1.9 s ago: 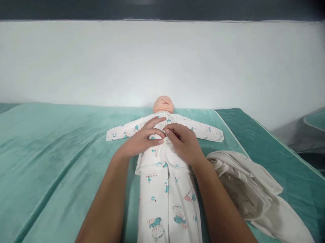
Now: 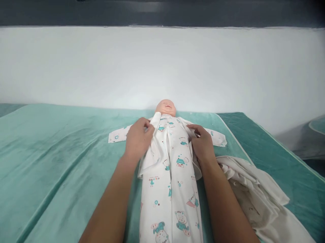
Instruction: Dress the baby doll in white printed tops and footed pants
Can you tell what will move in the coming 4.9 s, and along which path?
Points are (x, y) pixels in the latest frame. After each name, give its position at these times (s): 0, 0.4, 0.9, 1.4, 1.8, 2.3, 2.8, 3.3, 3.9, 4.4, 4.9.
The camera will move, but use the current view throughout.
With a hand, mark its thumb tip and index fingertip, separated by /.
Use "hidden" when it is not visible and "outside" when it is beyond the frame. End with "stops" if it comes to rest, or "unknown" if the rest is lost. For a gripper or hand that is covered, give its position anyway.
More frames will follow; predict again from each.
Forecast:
baby doll: (167, 136) (167, 136) (167, 136) (167, 136) (167, 136) (167, 137) (175, 139) (173, 139) (167, 136) (172, 135) (167, 134)
white baby top with teal print: (155, 147) (137, 143) (139, 147) (138, 146) (137, 148) (139, 148) (143, 151) (143, 151) (140, 151) (203, 148) (207, 148)
left hand: (148, 127)/(148, 130) (135, 125)/(135, 124) (145, 125)/(150, 120) (134, 126)/(137, 123) (135, 126)/(137, 125) (134, 126)/(136, 129) (130, 128)/(133, 127) (135, 131)/(137, 127) (136, 129)/(137, 127) (175, 124)/(180, 122) (191, 132)/(191, 128)
right hand: (194, 141)/(188, 128) (185, 130)/(182, 122) (187, 122)/(181, 122) (192, 124)/(186, 122) (146, 127)/(143, 127) (142, 131)/(142, 131) (152, 122)/(151, 122) (148, 126)/(147, 125) (189, 128)/(186, 121) (198, 129)/(190, 122) (198, 126)/(193, 119)

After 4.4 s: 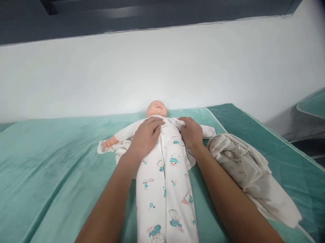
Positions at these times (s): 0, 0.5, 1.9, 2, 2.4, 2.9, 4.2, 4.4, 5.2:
baby doll: (160, 135) (159, 135) (148, 132) (146, 132) (146, 134) (148, 136) (146, 143) stops
white baby top with teal print: (187, 145) (190, 145) (185, 142) (184, 142) (183, 143) (183, 151) stops
white baby pants with teal print: (164, 175) (164, 175) (164, 175) (164, 175) (164, 175) (164, 175) (155, 182) (154, 185) (152, 189)
left hand: (158, 125)/(164, 122) (180, 130)/(180, 125) (165, 121)/(171, 118) (163, 120)/(169, 117) (166, 122)/(172, 120) (169, 124)/(172, 121) (141, 131)/(136, 129) (142, 132)/(135, 132) (130, 134)/(127, 141)
right hand: (186, 126)/(178, 120) (185, 123)/(180, 117) (194, 128)/(191, 121) (194, 128)/(191, 121) (192, 123)/(194, 119) (200, 119)/(201, 115) (154, 132)/(159, 123) (153, 132)/(160, 131) (167, 133)/(171, 144)

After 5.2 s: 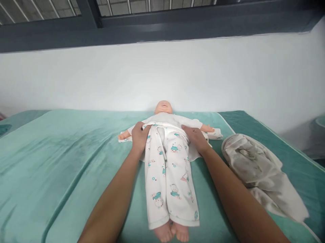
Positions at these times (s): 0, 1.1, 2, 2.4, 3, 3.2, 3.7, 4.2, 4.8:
white baby pants with teal print: (169, 169) (171, 180) (168, 172) (168, 166) (168, 168) (168, 172) (170, 172) (170, 177) (168, 186)
left hand: (149, 125)/(146, 131) (148, 150)/(144, 146) (150, 141)/(147, 139) (150, 141)/(149, 138) (149, 150)/(145, 152) (150, 154)/(143, 160) (158, 170)/(151, 169) (155, 169)/(151, 160) (165, 215)/(155, 190)
right hand: (183, 127)/(184, 138) (183, 145)/(187, 147) (175, 149)/(178, 152) (179, 145)/(182, 146) (172, 157)/(172, 151) (175, 155)/(172, 150) (181, 151)/(186, 153) (186, 175)/(187, 178) (175, 224)/(182, 173)

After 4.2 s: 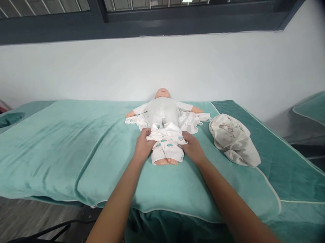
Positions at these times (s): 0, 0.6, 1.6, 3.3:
white baby pants with teal print: (167, 144) (166, 147) (162, 179) (177, 215)
left hand: (156, 140)/(152, 133) (163, 165)/(156, 152) (137, 197)/(139, 192) unknown
right hand: (179, 142)/(179, 144) (170, 170)/(176, 141) (182, 188)/(205, 186) unknown

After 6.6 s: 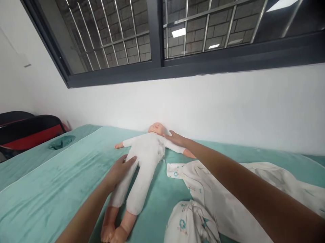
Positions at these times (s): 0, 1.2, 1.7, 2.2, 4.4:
white baby top with teal print: (223, 192) hidden outside hidden hidden
white baby pants with teal print: (190, 224) outside outside outside hidden
left hand: (136, 157)/(134, 156) outside outside unknown
right hand: (164, 135)/(167, 134) outside outside outside outside

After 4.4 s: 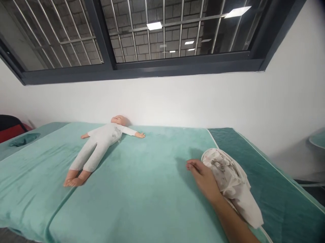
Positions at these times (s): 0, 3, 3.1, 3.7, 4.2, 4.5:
bundle of cream baby clothes with faint print: (231, 181) (166, 154) (164, 154) (162, 154) stops
right hand: (189, 163)/(187, 163) (175, 146)/(171, 145) (168, 154)/(170, 146) (173, 153)/(173, 147) (162, 165)/(167, 145) (176, 155)/(177, 149)

